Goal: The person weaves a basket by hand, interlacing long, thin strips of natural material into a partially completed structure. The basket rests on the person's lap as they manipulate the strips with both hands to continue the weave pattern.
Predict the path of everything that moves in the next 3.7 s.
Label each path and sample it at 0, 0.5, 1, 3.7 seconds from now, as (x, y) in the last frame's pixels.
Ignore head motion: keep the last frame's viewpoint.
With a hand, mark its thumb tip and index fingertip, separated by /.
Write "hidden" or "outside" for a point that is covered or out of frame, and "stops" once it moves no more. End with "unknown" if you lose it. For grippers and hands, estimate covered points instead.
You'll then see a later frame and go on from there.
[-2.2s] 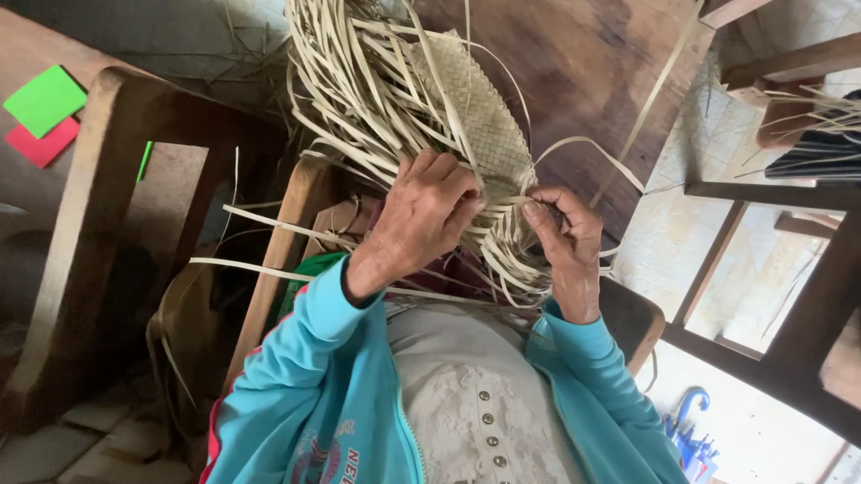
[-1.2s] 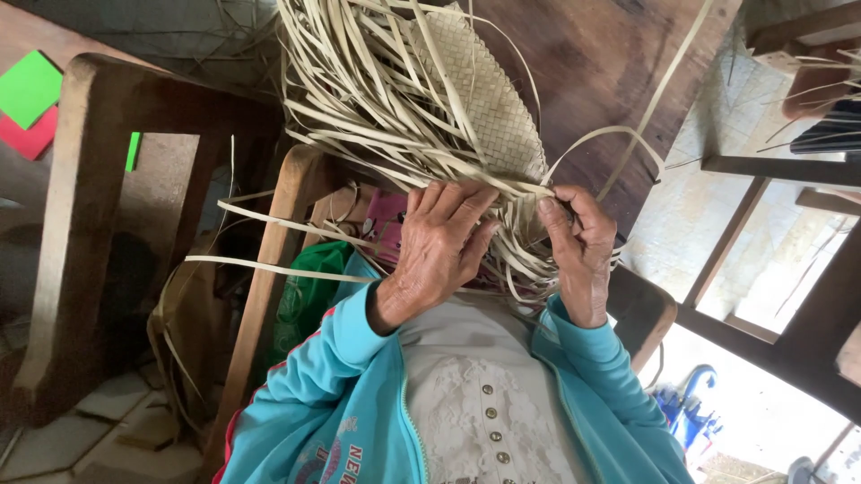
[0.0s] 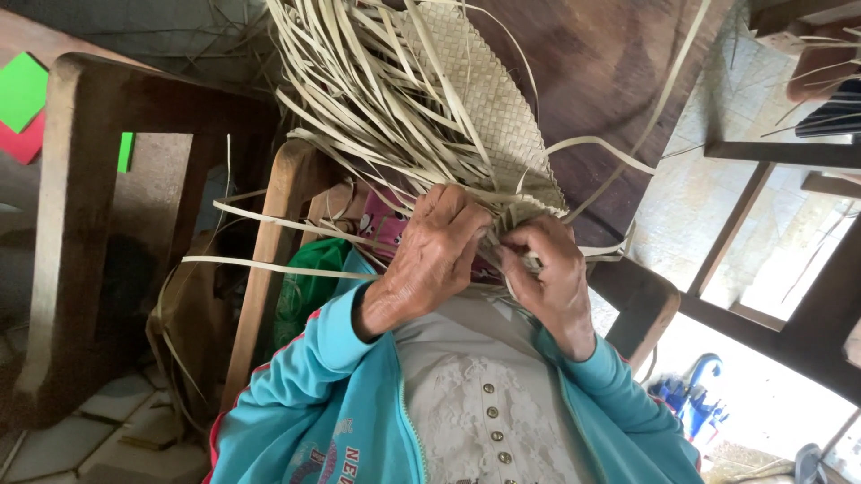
left hand: (479, 225)/(483, 232) (479, 232)/(478, 235) (464, 216)/(460, 220) (489, 211)/(473, 233)
right hand: (498, 244)/(505, 246) (567, 221)/(553, 225) (854, 112)/(814, 51) (813, 256)/(808, 262)

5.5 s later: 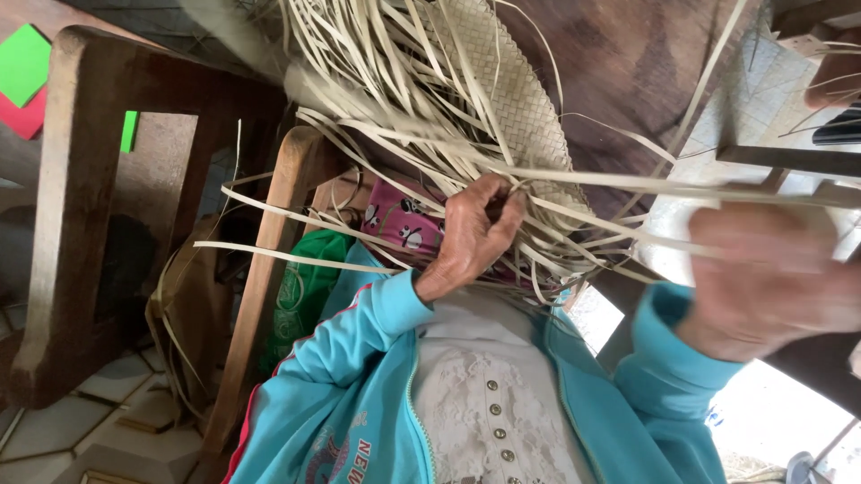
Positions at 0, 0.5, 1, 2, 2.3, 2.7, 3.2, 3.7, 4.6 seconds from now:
partially woven basket with loose strips: (498, 114) (495, 114) (494, 113) (499, 116) (503, 117) (511, 125) (512, 127) (522, 128) (530, 127)
left hand: (510, 195)/(515, 211) (506, 204)/(510, 217) (490, 249)/(483, 246) (499, 214)/(505, 217) (501, 214)/(515, 216) (514, 207)/(529, 204) (527, 221)/(528, 221) (541, 228)/(547, 233) (552, 238)/(555, 233)
right hand: (815, 264)/(808, 238) (819, 297)/(808, 307) outside (499, 199)/(506, 188) (510, 202)/(519, 201) (534, 248)/(547, 249) (538, 248)/(546, 245) (570, 254)/(573, 249) (566, 263)/(564, 257)

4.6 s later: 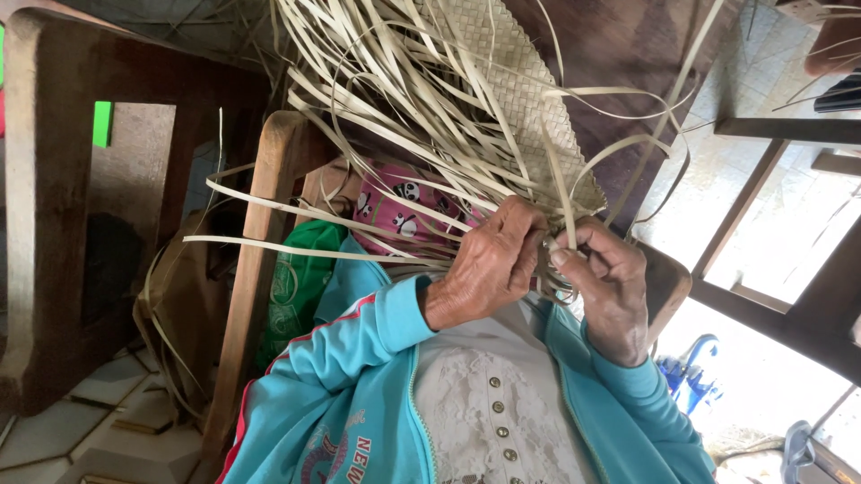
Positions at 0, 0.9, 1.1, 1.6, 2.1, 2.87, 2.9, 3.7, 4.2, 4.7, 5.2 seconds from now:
left hand: (539, 233)/(541, 228) (549, 227)/(546, 229) (520, 211)/(546, 197) (520, 204)/(505, 226) (525, 208)/(531, 204) (548, 217)/(540, 219) (548, 217)/(540, 221) (551, 211)/(541, 201) (547, 208)/(545, 205) (514, 200)/(509, 193) (523, 288)/(509, 296)
right hand: (554, 258)/(552, 252) (579, 240)/(583, 217) (839, 246)/outside (658, 219)/(693, 184) (542, 195)/(541, 190) (535, 221)/(562, 221) (535, 221)/(563, 222) (573, 206)/(567, 210) (587, 245)/(582, 224) outside (658, 179)/(629, 180)

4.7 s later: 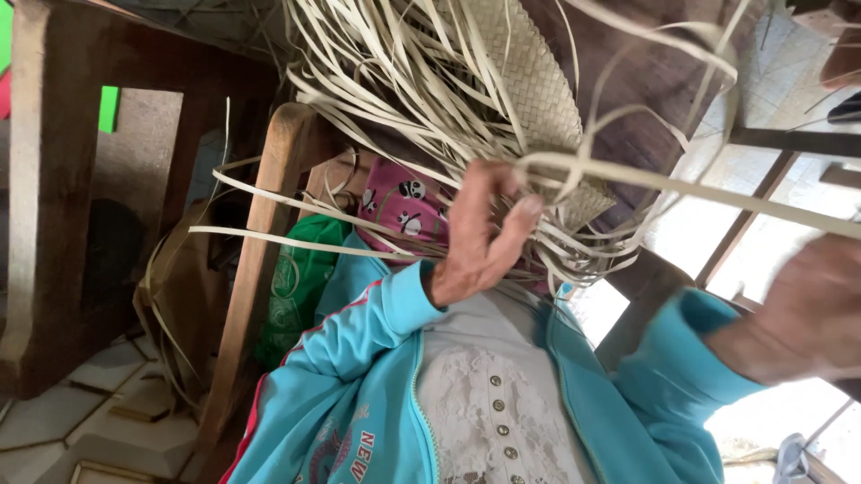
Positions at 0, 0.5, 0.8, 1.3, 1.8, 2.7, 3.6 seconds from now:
left hand: (530, 197)/(525, 191) (535, 286)/(521, 294) (564, 252)/(570, 253) (523, 222)/(535, 221) (520, 214)/(525, 212) (518, 218)/(528, 215) (528, 224)/(540, 215)
right hand: outside (682, 180)/(653, 180) (585, 197)/(574, 168) (619, 245)/(632, 243) (538, 239)/(543, 235) (551, 223)/(539, 230) (548, 215)/(549, 206)

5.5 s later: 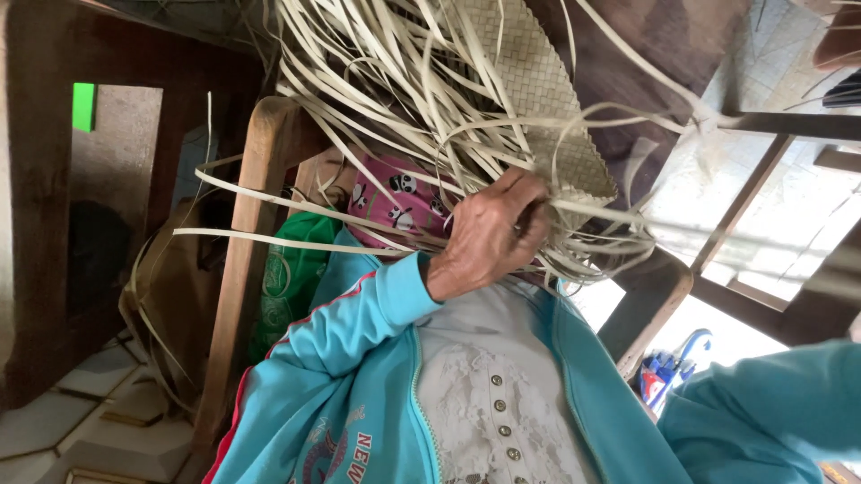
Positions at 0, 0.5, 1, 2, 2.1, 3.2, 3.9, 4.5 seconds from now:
left hand: (530, 205)/(544, 203) (549, 191)/(534, 184) (554, 201)/(540, 179) (532, 194)/(534, 188) (533, 194)/(538, 184) (15, 261)/(60, 279) (539, 207)/(527, 205) (524, 211)/(524, 216)

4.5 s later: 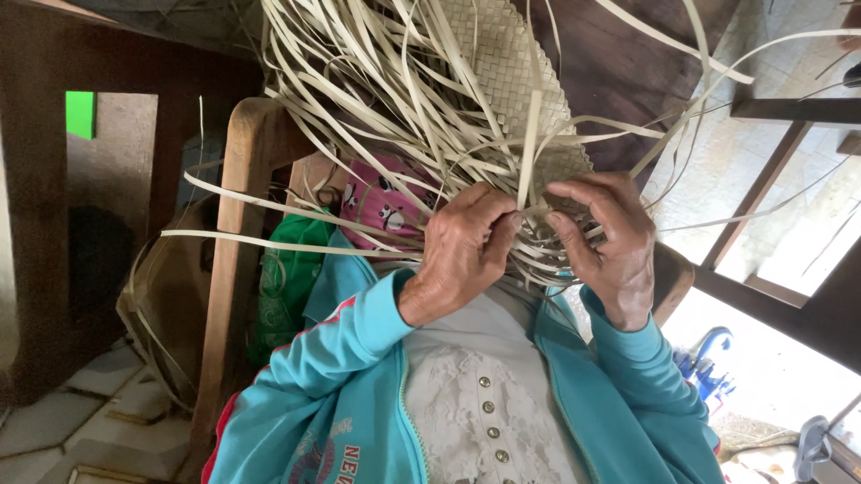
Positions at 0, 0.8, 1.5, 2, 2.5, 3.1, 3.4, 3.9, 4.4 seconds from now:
left hand: (516, 213)/(516, 218) (534, 213)/(536, 213) (548, 229)/(552, 231) (538, 232)/(552, 224) (555, 209)/(559, 206) (562, 213)/(554, 213) (549, 200)/(544, 214) (575, 149)/(578, 170) unknown
right hand: (553, 207)/(551, 189) (543, 245)/(544, 249) (557, 245)/(561, 248) (589, 228)/(584, 222) (578, 223)/(586, 218) (572, 215)/(585, 204) (555, 205)/(560, 202) (559, 206)/(560, 214) (553, 208)/(556, 217)

